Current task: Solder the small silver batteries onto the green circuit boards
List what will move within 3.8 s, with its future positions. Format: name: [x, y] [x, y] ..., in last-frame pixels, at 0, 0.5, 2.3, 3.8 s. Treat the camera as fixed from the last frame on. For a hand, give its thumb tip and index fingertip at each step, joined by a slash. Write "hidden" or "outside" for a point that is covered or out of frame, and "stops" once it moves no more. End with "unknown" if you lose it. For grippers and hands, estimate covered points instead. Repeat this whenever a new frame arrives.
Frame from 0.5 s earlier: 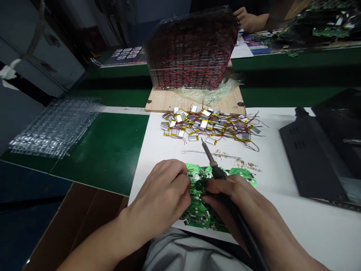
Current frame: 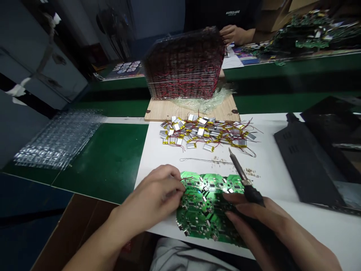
black soldering iron: [255, 199] hidden [290, 181] [267, 197]
small silver battery with wires: hidden hidden [165, 171] [175, 204]
left hand: [178, 186]/[184, 192] [181, 158]/[185, 161] [181, 171]/[180, 171] [181, 206]/[181, 214]

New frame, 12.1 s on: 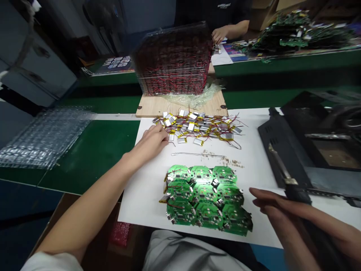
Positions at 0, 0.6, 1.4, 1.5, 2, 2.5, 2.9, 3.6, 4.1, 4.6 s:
black soldering iron: hidden [274, 186] [255, 176] [234, 169] [235, 162] [254, 171] [256, 202] [232, 208] [228, 206] [240, 205]
small silver battery with wires: [164, 137] [150, 154] [173, 183] [175, 185] [175, 190] hidden hidden hidden hidden hidden
left hand: [166, 141]/[168, 145] [162, 153]/[162, 155] [185, 179]/[190, 183] [188, 181]/[193, 185] [195, 184]/[202, 188] [190, 173]/[197, 179] [194, 171]/[199, 177] [192, 172]/[198, 177] stops

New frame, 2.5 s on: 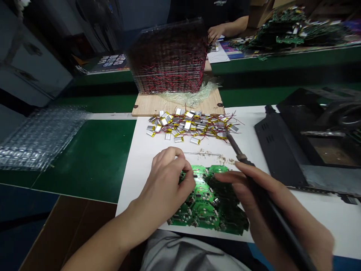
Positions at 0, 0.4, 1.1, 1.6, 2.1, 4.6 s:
black soldering iron: [249, 169] [252, 201] [228, 206] [224, 206] [235, 204] [239, 203]
right hand: [233, 182]/[233, 162] [253, 211]/[248, 191] [238, 225]/[233, 197] [232, 227]/[221, 209] [241, 219]/[233, 197] [239, 215]/[235, 191]

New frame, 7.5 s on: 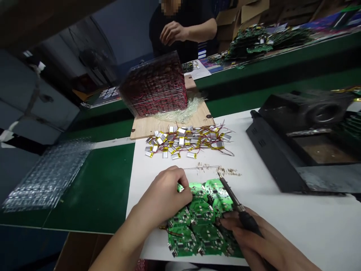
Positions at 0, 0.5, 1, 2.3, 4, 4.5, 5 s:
black soldering iron: hidden hidden hidden [263, 200] hidden hidden [222, 203]
small silver battery with wires: [175, 157] [176, 153] [161, 164] hidden hidden hidden hidden
left hand: [184, 190]/[187, 193] [184, 154]/[181, 159] [175, 163]/[175, 163] [187, 205]/[196, 213] [185, 212]/[194, 220] stops

